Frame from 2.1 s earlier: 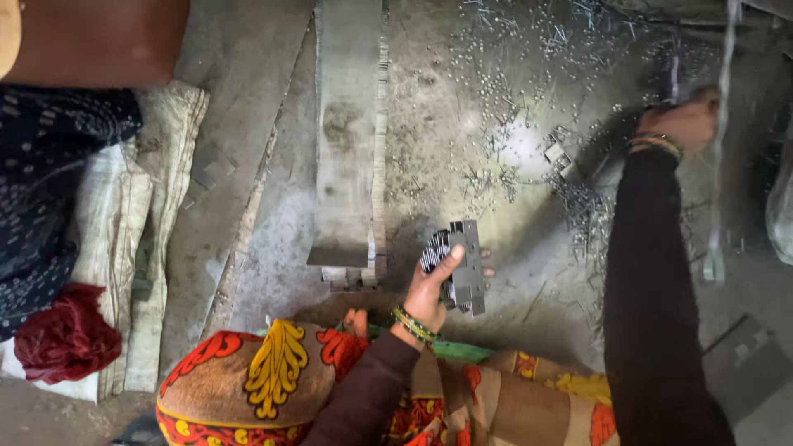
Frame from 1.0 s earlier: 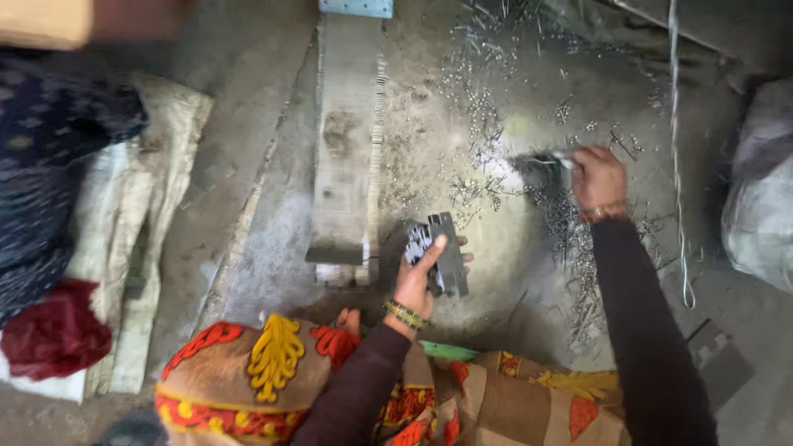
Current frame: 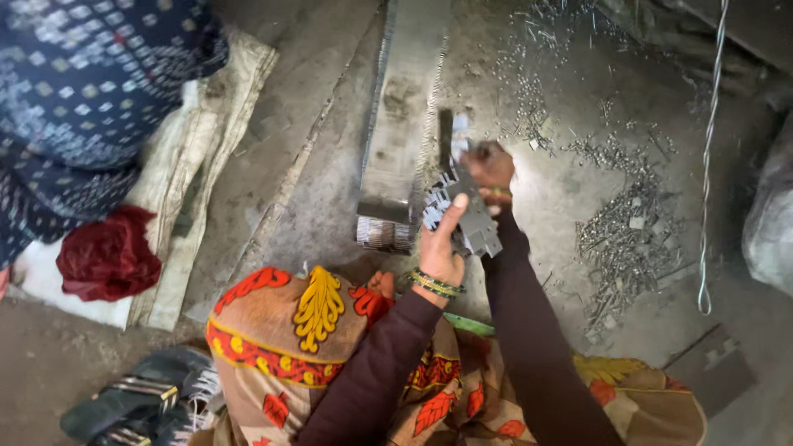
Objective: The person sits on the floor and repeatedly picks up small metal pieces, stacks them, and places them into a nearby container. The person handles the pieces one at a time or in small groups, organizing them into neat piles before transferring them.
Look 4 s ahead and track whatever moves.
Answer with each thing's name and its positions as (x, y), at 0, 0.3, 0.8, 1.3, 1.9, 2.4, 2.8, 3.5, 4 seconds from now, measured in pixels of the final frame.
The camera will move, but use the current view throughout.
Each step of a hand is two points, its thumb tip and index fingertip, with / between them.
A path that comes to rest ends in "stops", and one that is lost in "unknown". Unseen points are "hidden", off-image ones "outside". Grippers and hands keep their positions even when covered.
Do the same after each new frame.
stack of notched metal plates: (461, 211) (456, 203) (457, 197) (476, 210) (486, 240) (486, 230) (485, 231) (484, 233) (496, 263)
single flat metal plate: (456, 136) (585, 157) (506, 15) (643, 214) (600, 269) (603, 330) (692, 263) (653, 232) (523, 264)
pile of small metal scraps: (619, 217) (628, 205) (618, 164) (609, 272) (651, 257) (652, 242) (666, 227) (671, 215) (672, 235)
left hand: (461, 198)/(467, 183) (457, 193)/(467, 180) (462, 186)/(468, 176) (483, 205)/(479, 192) (489, 224)/(490, 209) (485, 218)/(488, 203) (490, 216)/(493, 204) (499, 223)/(498, 211) (502, 232)/(493, 227)
right hand: (481, 171)/(477, 160) (589, 146)/(593, 141) (518, 19)/(525, 3) (587, 208)/(593, 197) (610, 275)/(625, 266) (611, 345)/(612, 333) (673, 276)/(688, 274) (663, 250)/(680, 244) (523, 270)/(538, 250)

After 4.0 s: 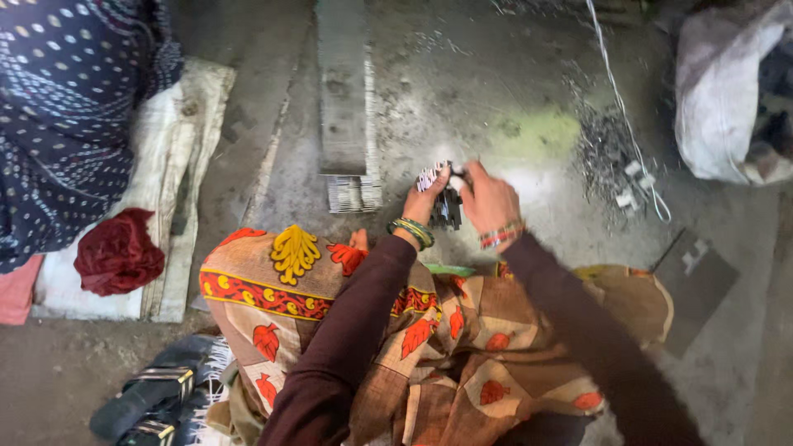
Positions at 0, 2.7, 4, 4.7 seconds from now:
stack of notched metal plates: (441, 193) hidden outside outside
long twisted wire rod: (622, 105) (622, 105) (503, 57) hidden
right hand: (457, 186)/(464, 166) (395, 29)/outside (516, 155)/(506, 145) outside

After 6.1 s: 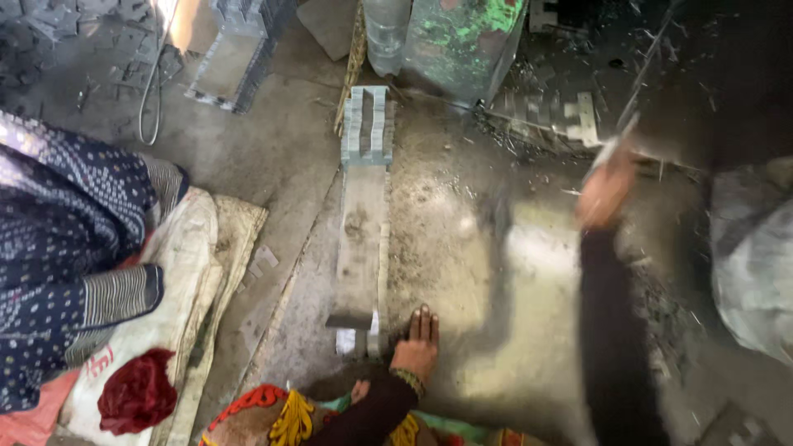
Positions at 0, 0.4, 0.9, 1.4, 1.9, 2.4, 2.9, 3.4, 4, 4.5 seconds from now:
long twisted wire rod: (647, 68) (652, 57) (542, 271) (669, 54) (599, 230) (601, 169) (588, 164) (576, 159) (592, 116) hidden
heap of loose notched metal plates: (564, 118) (559, 128) (556, 135) (544, 114) (555, 125) (543, 130) (555, 140) (560, 140) (524, 167) (524, 196)
left hand: (418, 345)/(431, 316) (424, 346)/(432, 318) (424, 336)/(433, 311) (424, 344)/(430, 317) (425, 337)/(431, 313) (423, 338)/(438, 307) (429, 339)/(435, 312) (430, 332)/(435, 307) (427, 337)/(433, 310) (428, 329)/(430, 304)
right hand: (605, 145)/(621, 132) (618, 84)/(626, 82) (507, 394)/(522, 361) (650, 69)/(656, 81) (574, 329)/(581, 298) (550, 323)/(560, 304) (620, 31)/(634, 20) (569, 271)/(580, 237) (558, 246)/(574, 220) (594, 71)/(603, 38)

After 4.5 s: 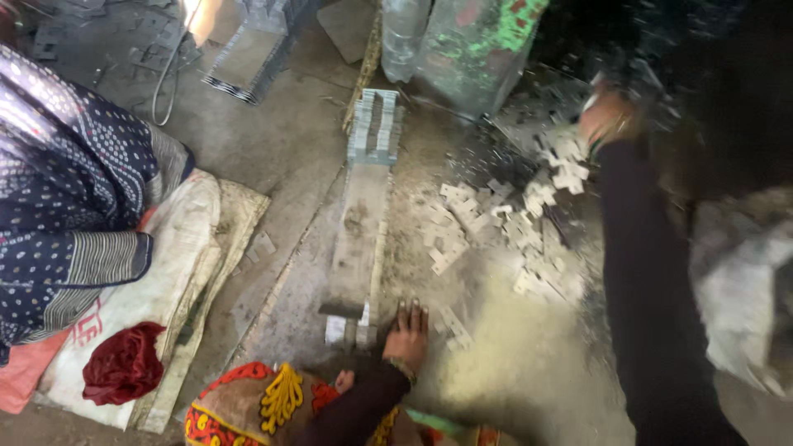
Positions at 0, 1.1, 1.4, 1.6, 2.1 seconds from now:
long twisted wire rod: hidden (603, 158) (647, 114) (631, 151) (577, 363)
heap of loose notched metal plates: (520, 211) (520, 232) (518, 252) (522, 241) (531, 259)
right hand: (595, 99)/(606, 70) (580, 280)/(594, 257) (624, 148)/(639, 130) (613, 268)/(619, 244) outside

